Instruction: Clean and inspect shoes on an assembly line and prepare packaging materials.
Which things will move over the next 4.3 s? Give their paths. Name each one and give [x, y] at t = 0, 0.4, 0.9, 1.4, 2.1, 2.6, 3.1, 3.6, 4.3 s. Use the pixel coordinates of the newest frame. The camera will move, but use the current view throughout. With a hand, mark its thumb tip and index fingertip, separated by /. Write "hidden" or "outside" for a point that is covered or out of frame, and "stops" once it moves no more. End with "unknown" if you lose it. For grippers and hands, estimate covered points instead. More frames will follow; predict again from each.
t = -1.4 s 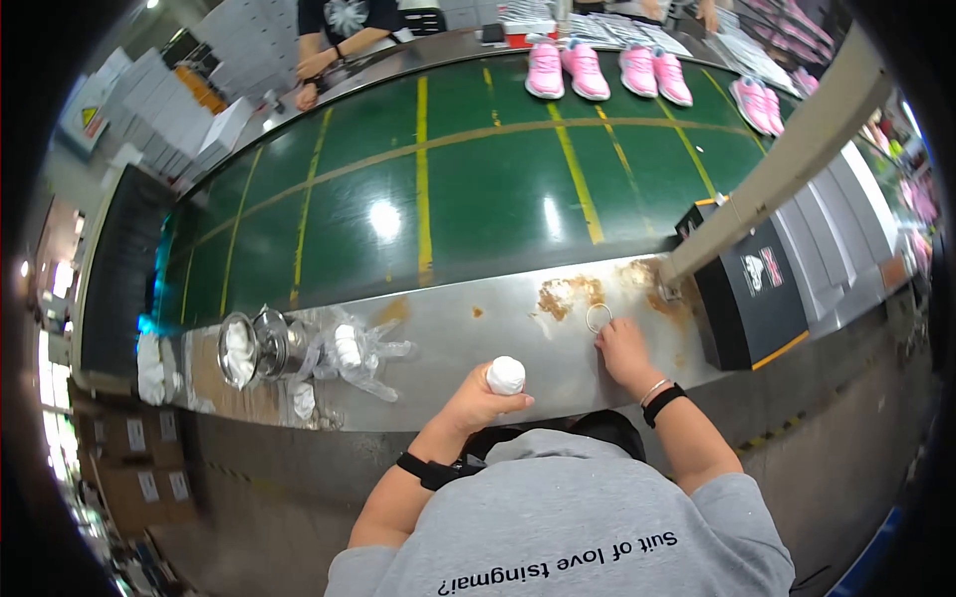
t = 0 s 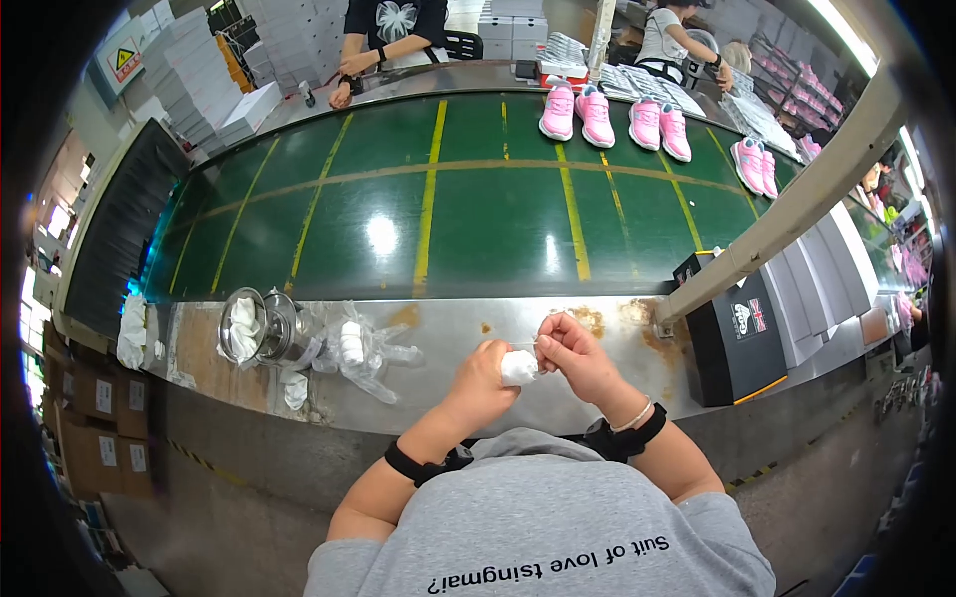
white cloth wad: [518, 367] [515, 362] [493, 343] [517, 343] [509, 308] [500, 318] [459, 291] [481, 282] [522, 310]
thin rubber band: [535, 352] [534, 344] [513, 367] [514, 395] [546, 322] [523, 330] [501, 318] [519, 330] [485, 348]
left hand: [519, 381]/[513, 362] [504, 379]/[495, 345] [504, 363]/[487, 335] [533, 378]/[537, 352] [510, 320]/[495, 294] [500, 340]/[487, 304] [481, 318]/[475, 282] [506, 312]/[498, 286] [520, 342]/[529, 327]
right hand: [539, 341]/[539, 340] [553, 337]/[554, 322] [536, 387]/[522, 366] [540, 442]/[524, 442] [536, 334]/[525, 291] [516, 337]/[508, 338] [525, 364]/[515, 348] [559, 392]/[546, 389] [502, 416]/[473, 409]

